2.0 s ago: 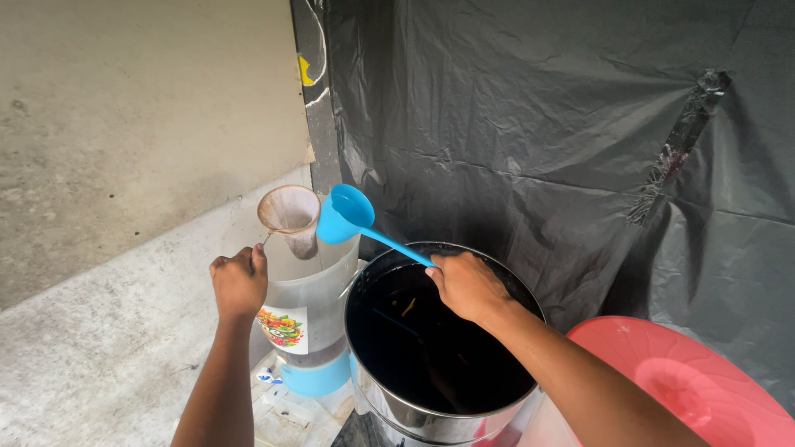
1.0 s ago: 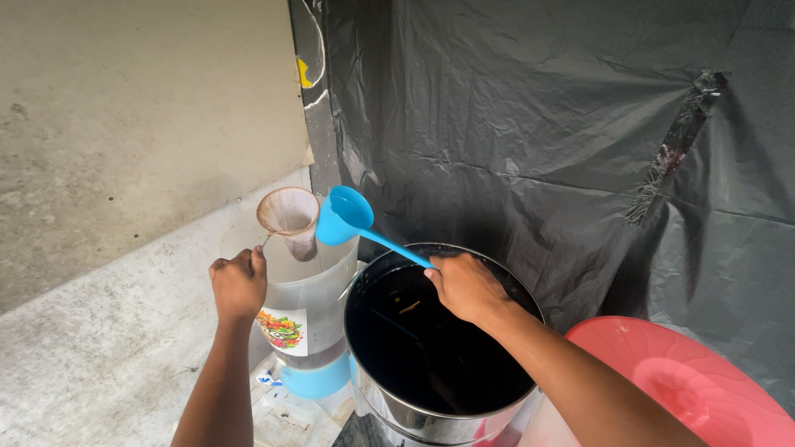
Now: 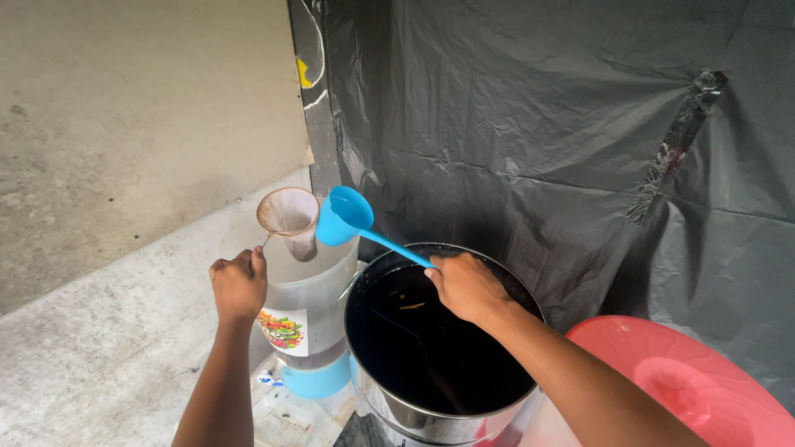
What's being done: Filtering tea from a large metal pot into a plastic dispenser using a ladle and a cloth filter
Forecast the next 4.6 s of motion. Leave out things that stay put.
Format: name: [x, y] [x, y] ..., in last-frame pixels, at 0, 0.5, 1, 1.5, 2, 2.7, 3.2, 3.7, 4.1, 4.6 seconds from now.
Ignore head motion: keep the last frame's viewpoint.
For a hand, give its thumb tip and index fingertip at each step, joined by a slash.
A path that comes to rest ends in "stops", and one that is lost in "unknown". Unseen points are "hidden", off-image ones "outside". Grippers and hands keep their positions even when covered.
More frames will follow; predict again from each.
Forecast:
blue plastic ladle: [347, 216] [343, 219] [346, 199] [329, 193] [311, 224] [296, 241] [289, 234] [291, 225] [301, 212] [303, 211]
cloth tea filter with wire handle: [289, 219] [290, 218] [279, 204] [257, 201] [257, 191] [257, 192] [253, 186] [260, 190] [265, 194] [259, 200]
left hand: [256, 250]/[258, 275] [259, 246]/[261, 274] [247, 236]/[252, 258] [225, 232]/[233, 253] [223, 225]/[233, 247] [220, 227]/[234, 253] [215, 220]/[222, 246] [222, 225]/[220, 250] [227, 231]/[216, 258] [222, 238]/[218, 263]
right hand: [430, 274]/[431, 270] [430, 275]/[430, 268] [440, 262]/[435, 254] [436, 249]/[432, 242] [417, 260]/[412, 259] [377, 266]/[379, 271] [363, 261]/[371, 261] [360, 259]/[359, 269] stops

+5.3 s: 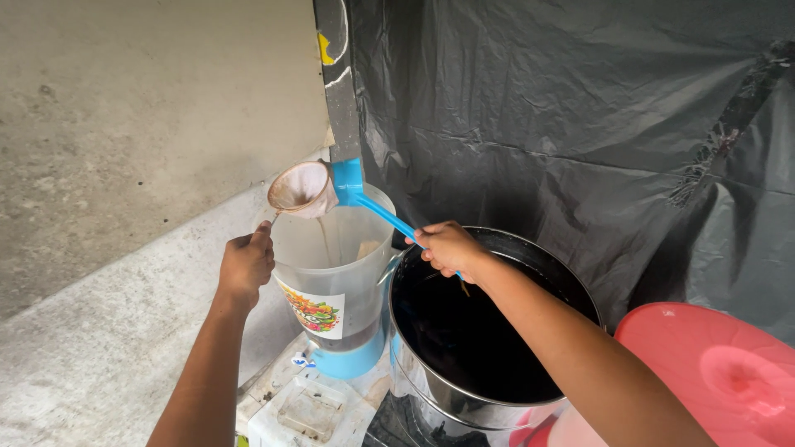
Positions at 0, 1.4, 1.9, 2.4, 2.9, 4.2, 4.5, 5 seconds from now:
blue plastic ladle: [348, 183] [354, 174] [355, 176] [354, 180] [377, 172] [458, 261] [459, 295] [451, 275]
cloth tea filter with wire handle: [302, 190] [297, 188] [305, 188] [303, 192] [287, 200] [297, 195] [306, 198] [325, 211]
left hand: [265, 226]/[272, 252] [261, 224]/[273, 248] [271, 222]/[281, 247] [270, 225]/[279, 250] [253, 231]/[260, 249] [279, 236]/[278, 256] [289, 240]/[286, 259] [295, 246]/[294, 267]
right hand: [414, 232]/[412, 235] [442, 230]/[435, 221] [443, 230]/[436, 220] [440, 230]/[435, 221] [451, 230]/[452, 217] [611, 293]/[604, 282] [603, 317]/[598, 305] [613, 299]/[609, 290]

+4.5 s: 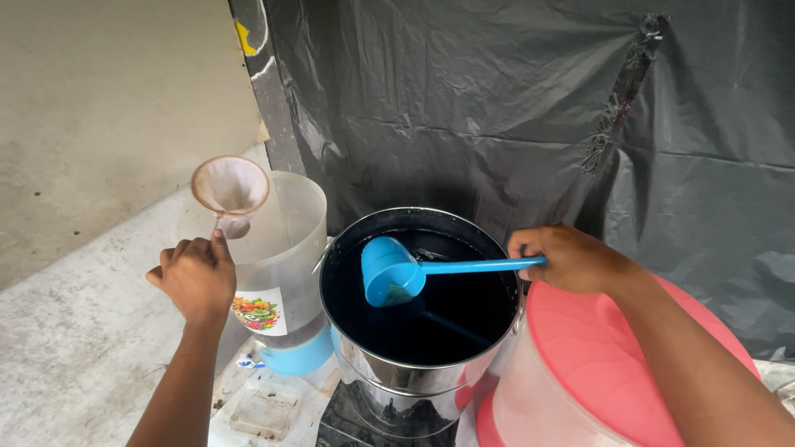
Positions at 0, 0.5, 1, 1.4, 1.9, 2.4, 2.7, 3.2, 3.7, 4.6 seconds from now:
blue plastic ladle: [393, 271] [382, 252] [385, 283] [394, 292] [404, 286] [404, 280] [408, 260] [399, 226] [377, 235] [260, 162]
cloth tea filter with wire handle: [231, 191] [255, 203] [256, 207] [255, 207] [258, 209] [261, 210] [261, 210] [266, 213] [265, 213] [257, 216]
left hand: [217, 236]/[216, 257] [226, 242]/[227, 264] [236, 245]/[228, 268] [236, 245]/[230, 268] [236, 247]/[232, 267] [240, 245]/[228, 274] [241, 245]/[229, 275] [244, 241]/[234, 276] [233, 243]/[228, 269] [229, 246]/[227, 263]
right hand: [522, 273]/[517, 264] [527, 256]/[523, 248] [526, 279]/[518, 274] [524, 288]/[513, 285] [516, 279]/[518, 277] [522, 267]/[532, 286] [527, 248]/[535, 265] [522, 206]/[538, 234] [490, 206]/[515, 229] [354, 152]/[365, 167]

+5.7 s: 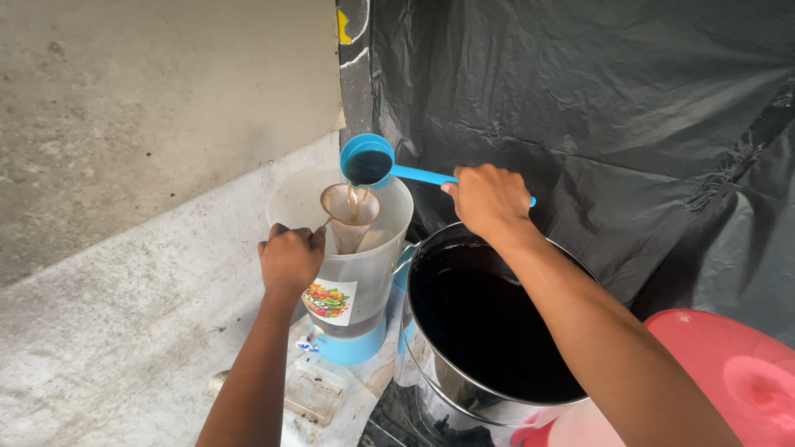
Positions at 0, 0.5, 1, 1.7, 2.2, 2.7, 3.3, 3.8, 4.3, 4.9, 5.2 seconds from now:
blue plastic ladle: [368, 161] [364, 164] [359, 167] [357, 158] [424, 171] [481, 275] [484, 293] [491, 300] [496, 305] [492, 265] [495, 233]
left hand: [321, 233]/[315, 246] [323, 232]/[315, 248] [322, 235]/[314, 250] [319, 235]/[312, 247] [321, 233]/[309, 250] [314, 229]/[302, 254] [312, 230]/[298, 258] [314, 235]/[302, 253] [314, 235]/[303, 251] [313, 230]/[299, 258] [314, 230]/[301, 257]
right hand: [451, 187]/[462, 180] [448, 195]/[457, 181] [447, 197]/[454, 186] [463, 207]/[465, 195] [546, 216]/[549, 208] [621, 281]/[634, 275] [620, 290]/[620, 286] [623, 294]/[623, 288] [617, 298]/[632, 301] [624, 279]/[649, 289] [630, 253]/[659, 271]

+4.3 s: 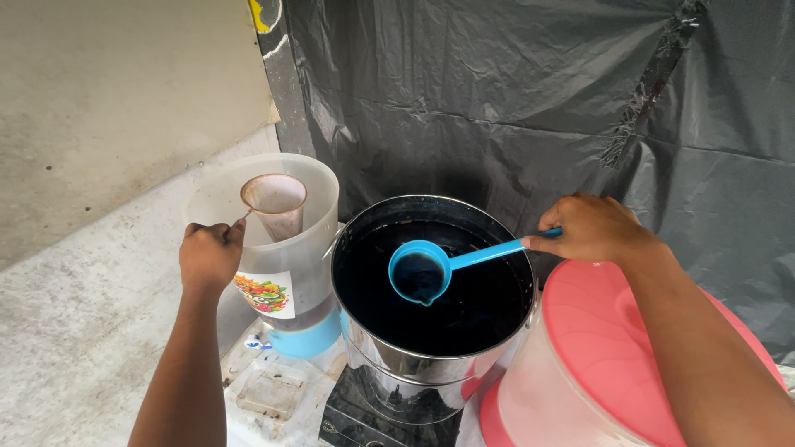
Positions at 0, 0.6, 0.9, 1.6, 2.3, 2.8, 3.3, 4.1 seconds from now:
blue plastic ladle: [420, 271] [408, 233] [406, 201] [363, 168] [280, 126] [270, 143] stops
right hand: [524, 247]/[540, 249] [523, 228]/[549, 234] [524, 203]/[555, 216] [477, 162]/[524, 175] [368, 151]/[392, 153] [355, 168]/[380, 162] [361, 172]/[379, 154] [368, 172]/[391, 170]

